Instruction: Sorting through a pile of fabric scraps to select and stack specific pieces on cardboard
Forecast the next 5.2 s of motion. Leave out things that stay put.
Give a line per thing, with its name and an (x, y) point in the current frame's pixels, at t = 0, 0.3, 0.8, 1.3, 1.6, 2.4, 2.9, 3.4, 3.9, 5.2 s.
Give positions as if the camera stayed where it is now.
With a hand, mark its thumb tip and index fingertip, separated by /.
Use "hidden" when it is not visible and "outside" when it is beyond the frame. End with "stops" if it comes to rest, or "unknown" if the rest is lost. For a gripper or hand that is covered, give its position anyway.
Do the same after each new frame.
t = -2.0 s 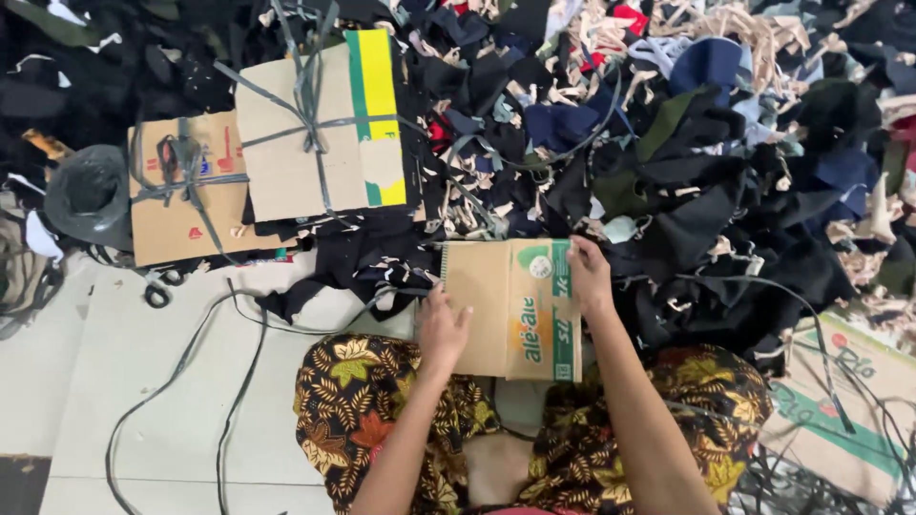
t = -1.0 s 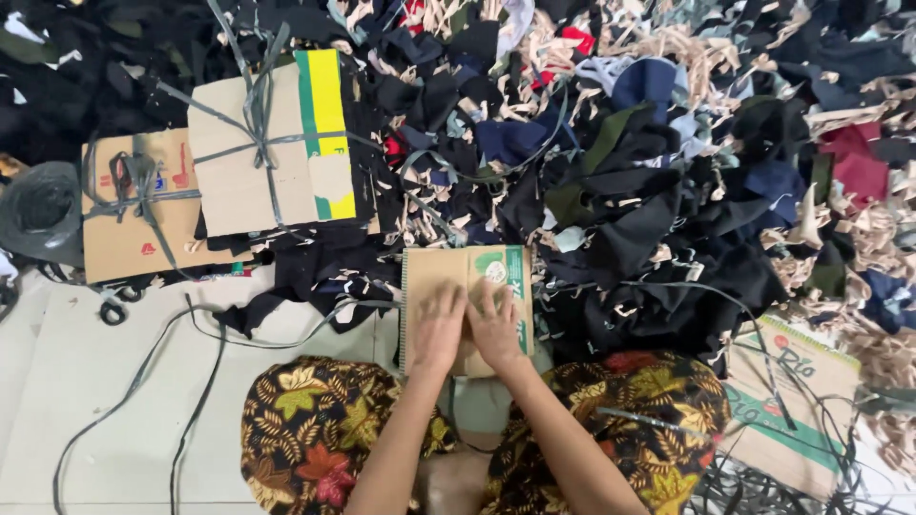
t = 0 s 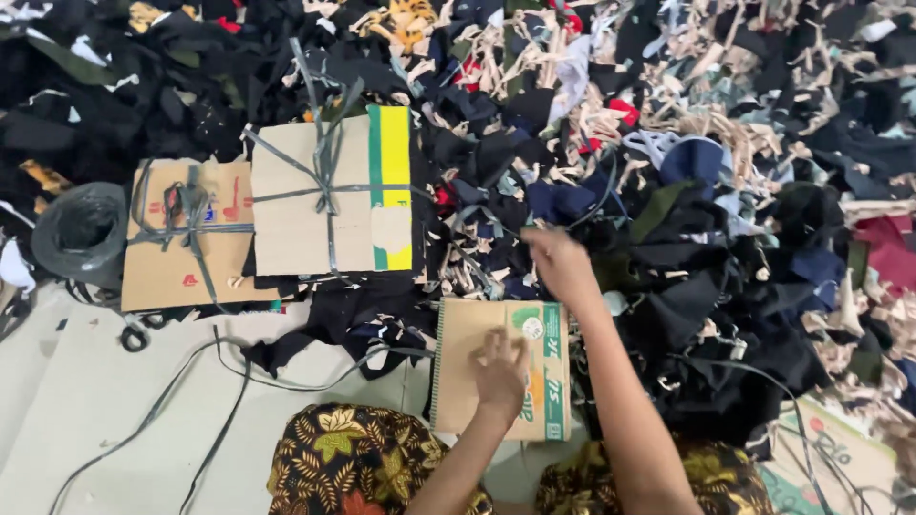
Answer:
narrow black fabric strip: hidden (489, 159) (514, 301) (513, 289) (510, 411) hidden hidden hidden hidden hidden
left hand: (518, 368)/(528, 344) (522, 354)/(528, 345) (512, 281)/(518, 270) (502, 299)/(506, 290) (483, 296)/(497, 287) (452, 258)/(431, 252) (436, 246)/(412, 231) (506, 307)/(498, 295) (516, 328)/(507, 306) (473, 267)/(491, 249)
right hand: (532, 250)/(517, 236) (497, 184)/(492, 162) (535, 355)/(537, 328) (533, 313)/(525, 295) (518, 480)/(503, 470) (454, 272)/(444, 239) (435, 228)/(426, 203) (517, 293)/(494, 278) (525, 319)/(526, 306) (519, 293)/(497, 278)

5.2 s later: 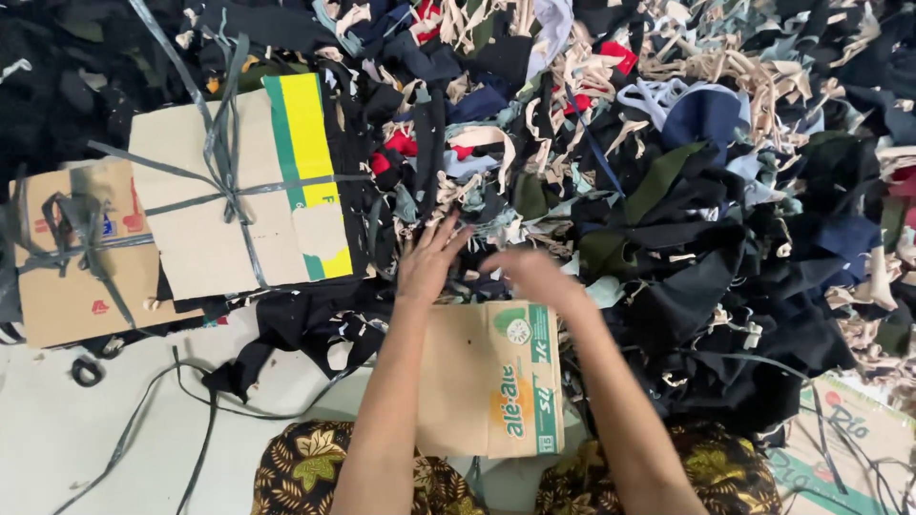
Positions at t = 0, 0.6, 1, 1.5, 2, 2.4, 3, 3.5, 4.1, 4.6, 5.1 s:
wide black fabric piece: hidden (558, 188) (552, 281) (544, 346) (499, 352) (491, 321) (492, 336) (487, 347) (485, 334) (487, 332) (467, 324)
left hand: (452, 255)/(471, 233) (536, 177)/(555, 180) (551, 271)/(559, 259) (524, 420)/(486, 340) (452, 338)/(448, 330) (429, 308)/(427, 295) (424, 314)/(421, 291) (416, 320)/(415, 301) (419, 310)/(415, 294) (428, 315)/(419, 296) (508, 371)/(501, 332)
right hand: (505, 282)/(479, 269) (572, 212)/(572, 203) (565, 286)/(572, 267) (540, 346)/(531, 334) (546, 350)/(537, 324) (544, 303)/(548, 293) (475, 373)/(481, 372) (553, 315)/(548, 317) (548, 348)/(533, 333) (550, 344)/(534, 321) (507, 308)/(504, 303)

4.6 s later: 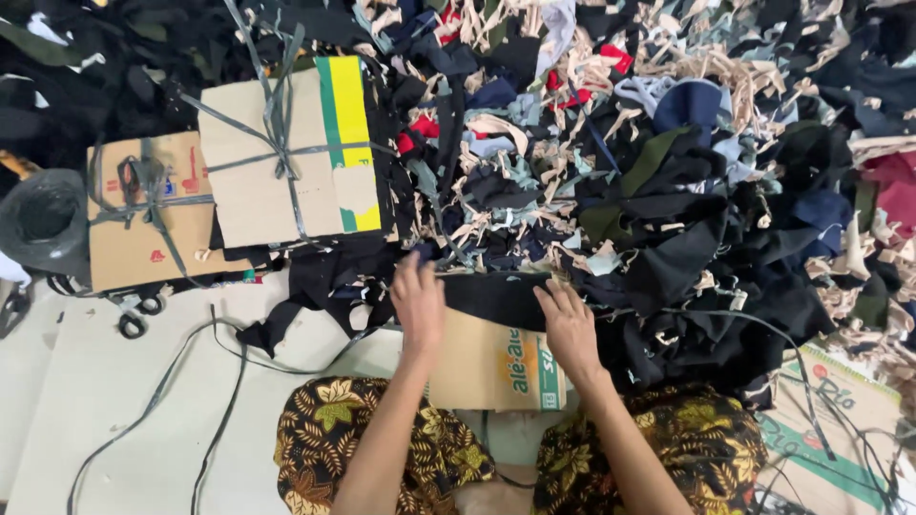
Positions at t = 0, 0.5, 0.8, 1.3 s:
wide black fabric piece: (494, 299) (476, 293) (478, 294) (490, 294)
left hand: (440, 284)/(432, 263) (512, 333)/(506, 299) (510, 338)/(507, 300) (517, 325)/(508, 288)
right hand: (551, 312)/(536, 291) (512, 281)/(510, 276) (509, 285)/(513, 278) (532, 192)/(541, 174)

